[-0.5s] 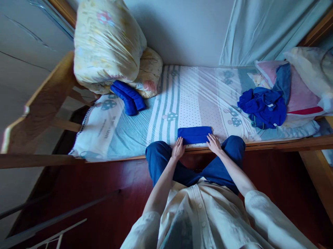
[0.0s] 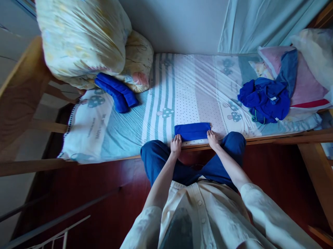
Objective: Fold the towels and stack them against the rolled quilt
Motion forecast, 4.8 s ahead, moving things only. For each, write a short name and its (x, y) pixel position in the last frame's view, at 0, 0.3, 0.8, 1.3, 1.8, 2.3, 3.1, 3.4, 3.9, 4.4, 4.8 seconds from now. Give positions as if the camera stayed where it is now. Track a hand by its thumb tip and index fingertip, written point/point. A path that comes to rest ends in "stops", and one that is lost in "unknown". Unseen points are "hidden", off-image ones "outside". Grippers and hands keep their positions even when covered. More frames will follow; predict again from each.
royal blue folded towel: (193, 131) (193, 135) (193, 145) (194, 140) (192, 131) (192, 129) (190, 134) (183, 133) (132, 121) (57, 91) (64, 85)
left hand: (178, 141)/(181, 134) (179, 142)/(182, 135) (179, 146)/(181, 141) (176, 142)/(179, 136) (175, 134)/(174, 134) (175, 133)/(174, 134) (181, 134)/(177, 134) (180, 130)/(177, 128) (162, 112)/(161, 106) (142, 110)/(131, 104) (136, 105)/(128, 102)
right hand: (209, 136)/(204, 129) (209, 138)/(204, 131) (210, 142)/(205, 136) (210, 137)/(207, 132) (208, 130)/(209, 132) (206, 128)/(209, 132) (206, 132)/(208, 124) (196, 131)/(197, 119) (163, 119)/(165, 114) (108, 96)/(117, 93) (98, 88)/(107, 84)

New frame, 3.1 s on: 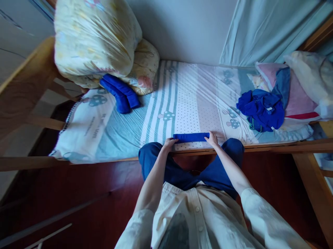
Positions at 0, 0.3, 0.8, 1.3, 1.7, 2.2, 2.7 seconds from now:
royal blue folded towel: (191, 138) (189, 135) (169, 122) (122, 97) (115, 90) stops
left hand: (180, 138)/(177, 137) (180, 134)/(177, 131) (165, 115)/(164, 109) (144, 112)/(134, 106) (138, 107)/(130, 104) (138, 105)/(130, 102) (137, 107)/(120, 101)
right hand: (205, 137)/(207, 130) (195, 136)/(197, 124) (165, 122)/(167, 117) (113, 97)/(122, 95) (104, 89)/(113, 85) (111, 88)/(118, 84) (119, 93)/(126, 81)

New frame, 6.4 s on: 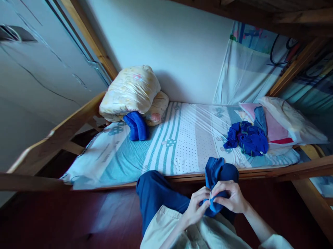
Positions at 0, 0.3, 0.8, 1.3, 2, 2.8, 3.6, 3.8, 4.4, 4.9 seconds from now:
blue towel with white tag: (214, 178) (211, 182) (199, 195) (192, 200) (226, 187) (246, 196) (214, 169) (191, 153) (187, 178) (184, 162)
left hand: (209, 203)/(213, 204) (210, 202)/(207, 203) (192, 204)/(190, 205) (176, 206)/(172, 206) (161, 190)/(164, 194) (217, 184)/(219, 185) (160, 153)/(162, 153) (137, 145)/(137, 145) (109, 179)/(115, 180) (127, 142)/(129, 145)
right hand: (212, 200)/(210, 198) (215, 201)/(215, 198) (229, 201)/(231, 200) (240, 190)/(243, 190) (286, 178)/(294, 181) (290, 191)/(299, 194) (269, 163)/(272, 163) (256, 151)/(257, 151) (255, 162)/(256, 162) (237, 145)/(237, 145)

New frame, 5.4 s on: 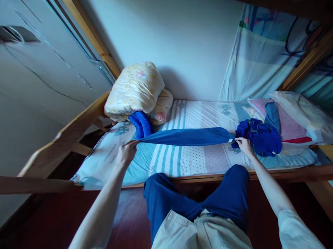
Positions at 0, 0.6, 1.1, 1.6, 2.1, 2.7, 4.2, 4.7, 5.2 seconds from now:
blue towel with white tag: (187, 137) (186, 148) (187, 149) (188, 150) (186, 144) stops
left hand: (135, 142)/(141, 140) (148, 168)/(152, 167) (145, 171)/(150, 170) (161, 159)/(162, 155) (175, 159)/(173, 152) (174, 161)/(173, 152) (176, 158)/(174, 152) (175, 158)/(174, 152) (182, 157)/(181, 149)
right hand: (237, 139)/(233, 139) (228, 159)/(225, 159) (229, 162)/(227, 163) (222, 163)/(220, 163) (180, 155)/(179, 150) (188, 155)/(185, 150) (216, 150)/(218, 146) (187, 156)/(189, 150) (188, 157)/(189, 150)

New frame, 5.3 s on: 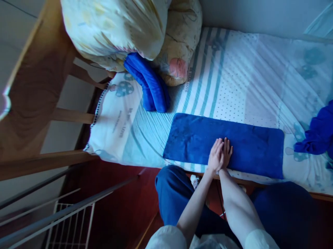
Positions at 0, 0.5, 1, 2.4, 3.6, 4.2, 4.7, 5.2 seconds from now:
left hand: (219, 152)/(221, 140) (188, 143)/(193, 136) (187, 140)/(191, 131) (211, 147)/(207, 136) stops
right hand: (218, 149)/(220, 139) (216, 148)/(221, 138) (216, 148)/(220, 138) (216, 148)/(220, 139) (263, 136)/(266, 126) (268, 137)/(273, 129) (265, 158)/(272, 151) (265, 157)/(272, 151)

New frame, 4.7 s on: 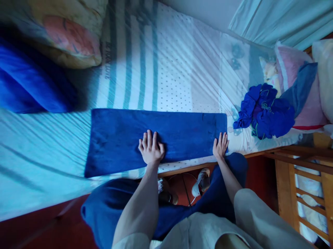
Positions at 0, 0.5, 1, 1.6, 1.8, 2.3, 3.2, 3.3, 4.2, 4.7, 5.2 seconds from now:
blue towel with white tag: (164, 138) (164, 138) (164, 138) (164, 138) (164, 138) (164, 139) (182, 163) (184, 169) outside outside (226, 220)
left hand: (161, 142)/(156, 131) (160, 142)/(156, 131) (165, 165)/(160, 154) (185, 164)/(184, 158) (182, 162)/(182, 161) (180, 161)/(183, 158) (172, 196)/(173, 189) (164, 202)/(164, 194) unknown
right hand: (216, 139)/(220, 132) (216, 139)/(220, 132) (215, 136)/(220, 130) (190, 131)/(185, 126) (178, 126)/(173, 122) (179, 114)/(176, 111) (192, 126)/(191, 122) (199, 131)/(199, 126) outside outside (289, 175)/(291, 161)

